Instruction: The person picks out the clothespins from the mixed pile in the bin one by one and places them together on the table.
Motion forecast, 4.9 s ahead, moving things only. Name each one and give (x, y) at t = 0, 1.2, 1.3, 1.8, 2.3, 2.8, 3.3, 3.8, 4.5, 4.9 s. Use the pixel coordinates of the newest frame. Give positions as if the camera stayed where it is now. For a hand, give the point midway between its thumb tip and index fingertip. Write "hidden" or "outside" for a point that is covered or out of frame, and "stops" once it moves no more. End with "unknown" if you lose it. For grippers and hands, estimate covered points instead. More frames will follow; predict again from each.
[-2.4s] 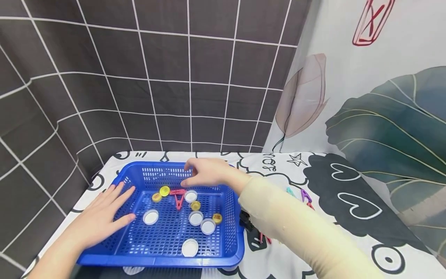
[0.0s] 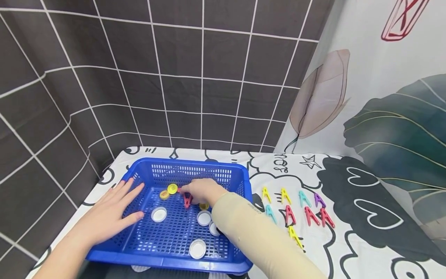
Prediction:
red clothespin: (187, 201) (173, 195) (172, 195) (176, 188) (183, 181) (202, 169) (227, 164) (252, 160) (285, 170) (299, 182)
right hand: (188, 201) (178, 200) (178, 198) (182, 192) (188, 185) (205, 173) (229, 167) (254, 163) (288, 174) (303, 186)

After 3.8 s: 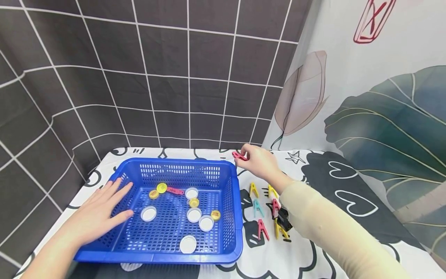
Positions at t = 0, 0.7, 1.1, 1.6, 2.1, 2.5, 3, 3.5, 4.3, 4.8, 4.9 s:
red clothespin: (240, 157) (271, 165) (284, 176) (297, 196) (298, 211) (300, 218) (301, 225) (302, 225) (301, 226) (303, 230) (303, 230)
right hand: (242, 160) (274, 169) (288, 180) (301, 201) (304, 220) (306, 228) (305, 232) (306, 233) (305, 232) (305, 219) (302, 214)

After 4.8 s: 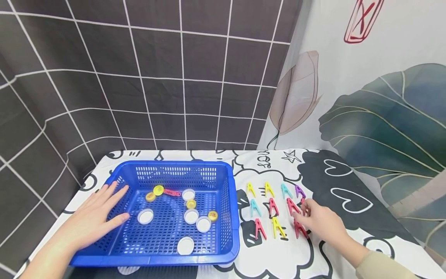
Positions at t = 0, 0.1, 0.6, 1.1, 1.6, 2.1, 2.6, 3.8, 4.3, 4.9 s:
right hand: (301, 217) (298, 212) (267, 193) (247, 185) (224, 179) (203, 171) (187, 169) (172, 192) (171, 195) (168, 195)

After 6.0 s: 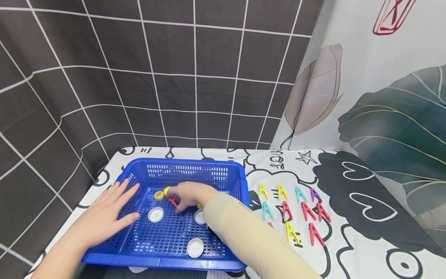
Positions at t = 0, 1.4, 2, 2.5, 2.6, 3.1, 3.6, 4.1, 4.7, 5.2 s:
red clothespin: (174, 201) (178, 193) (190, 177) (209, 167) (213, 167) (236, 163) (254, 166) (278, 175) (309, 194) (322, 210)
right hand: (173, 207) (177, 198) (189, 182) (208, 172) (212, 171) (234, 166) (253, 170) (277, 180) (308, 199) (321, 217)

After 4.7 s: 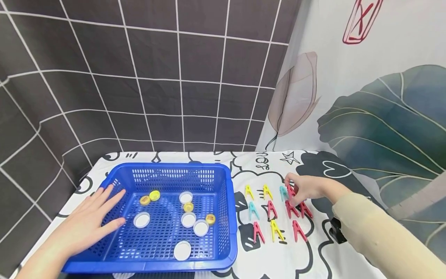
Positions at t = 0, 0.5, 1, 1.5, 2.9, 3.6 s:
red clothespin: (291, 191) (303, 206) (309, 221) (312, 228) stops
right hand: (291, 197) (303, 213) (309, 227) (312, 234) stops

